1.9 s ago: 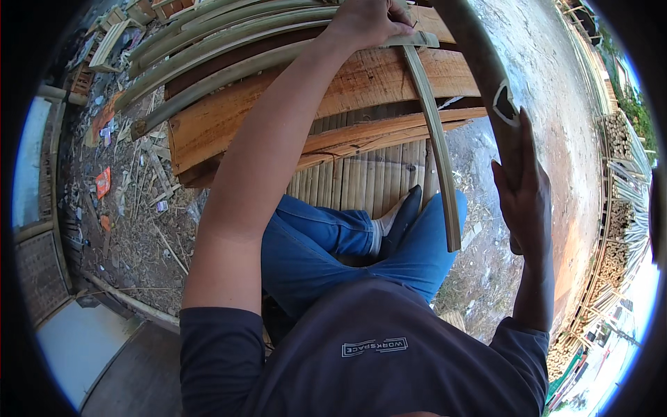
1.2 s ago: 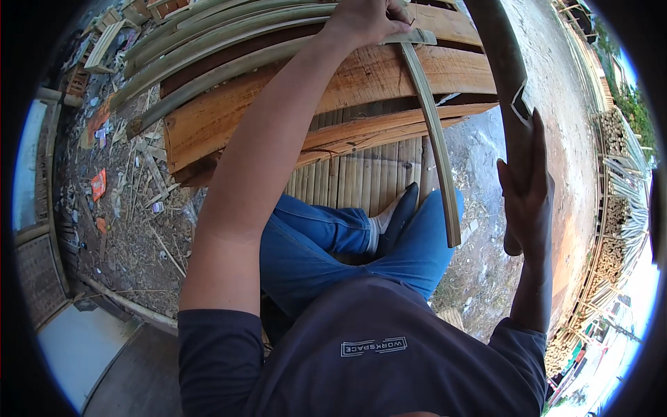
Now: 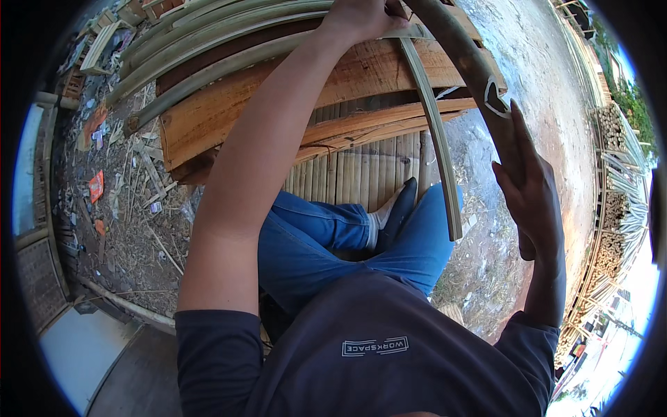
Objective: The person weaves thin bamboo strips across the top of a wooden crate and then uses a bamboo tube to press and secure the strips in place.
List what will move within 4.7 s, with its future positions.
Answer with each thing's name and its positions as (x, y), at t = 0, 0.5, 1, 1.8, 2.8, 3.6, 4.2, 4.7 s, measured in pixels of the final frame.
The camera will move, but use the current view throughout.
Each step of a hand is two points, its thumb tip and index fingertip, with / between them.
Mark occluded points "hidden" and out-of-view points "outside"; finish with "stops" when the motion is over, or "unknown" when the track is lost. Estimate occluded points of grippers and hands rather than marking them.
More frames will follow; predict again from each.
thick notched bamboo tube: (493, 98) (504, 94) (530, 91) (528, 86) (504, 85) (502, 86) (500, 87) (493, 83)
left hand: (405, 23)/(400, 18) (407, 22)/(400, 17) (409, 21)/(402, 17) (410, 22)/(400, 16) (409, 22)/(396, 19) (400, 35)/(396, 13) (412, 58)/(412, 22) (415, 60)/(412, 19)
right hand: (507, 161)/(529, 104) (511, 164)/(527, 104) (520, 159)/(541, 99) (516, 155)/(538, 97) (501, 148)/(522, 92) (497, 151)/(519, 95) (495, 152)/(518, 96) (493, 149)/(513, 93)

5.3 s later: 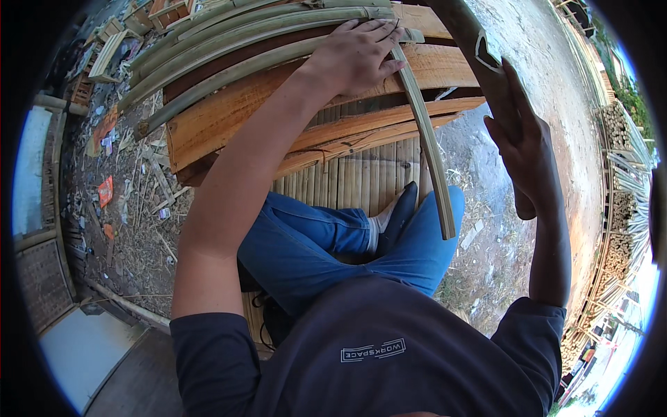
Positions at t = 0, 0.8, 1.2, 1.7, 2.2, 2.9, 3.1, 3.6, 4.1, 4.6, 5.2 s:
thick notched bamboo tube: (487, 58) (497, 41) (463, 62) (457, 50) (455, 54) (456, 49) (454, 42) (456, 46) (463, 55) (460, 52) (464, 40)
right hand: (490, 122)/(503, 65) (493, 109)/(509, 49) (485, 115)/(488, 56) (486, 100)/(485, 43) (490, 101)/(489, 42) (475, 109)/(475, 49) (473, 105)/(474, 44) (474, 105)/(475, 47) (480, 108)/(482, 52) (489, 104)/(489, 54) (480, 100)/(486, 44)

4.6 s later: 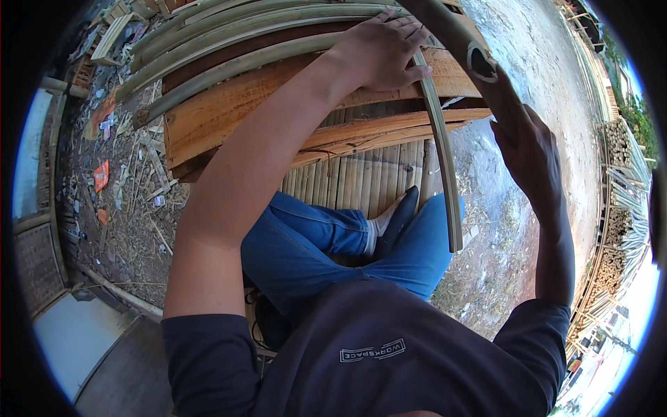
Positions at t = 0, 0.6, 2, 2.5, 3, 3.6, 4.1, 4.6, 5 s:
thick notched bamboo tube: (479, 63) (485, 51) (513, 35) (515, 40) (503, 41) (508, 36) (530, 39) (489, 44) (505, 50)
right hand: (502, 119)/(510, 68) (495, 114)/(509, 59) (503, 97)/(513, 45) (504, 102)/(522, 48) (497, 99)/(509, 46) (493, 100)/(503, 49) (503, 99)/(518, 50) (492, 102)/(505, 48) (502, 105)/(522, 57)

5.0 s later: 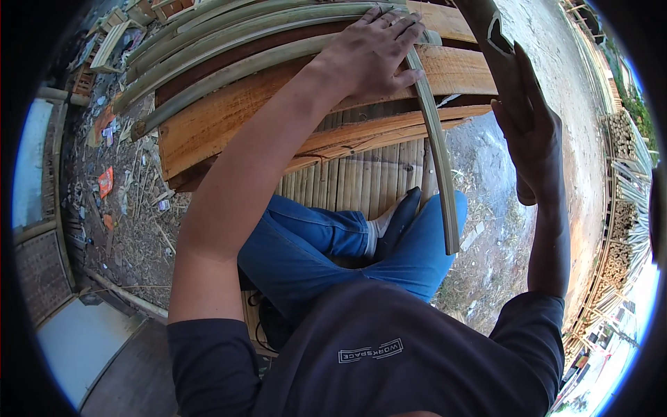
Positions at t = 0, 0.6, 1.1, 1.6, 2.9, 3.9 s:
thick notched bamboo tube: (497, 42) (491, 53) (501, 69) (504, 79) (498, 86) (505, 275)
thin green bamboo strip: (265, 57) (265, 57) (265, 57) (257, 53) (256, 53) (261, 34)
left hand: (417, 69)/(418, 22) (411, 65)/(417, 21) (399, 40)/(397, 8) (379, 31)/(384, 12) (372, 38)/(377, 8) (415, 21)/outside
right hand: (497, 100)/(515, 48) (493, 115)/(509, 59) (497, 130)/(517, 78) (498, 138)/(520, 88) (491, 141)/(514, 94) (468, 297)/(481, 291)

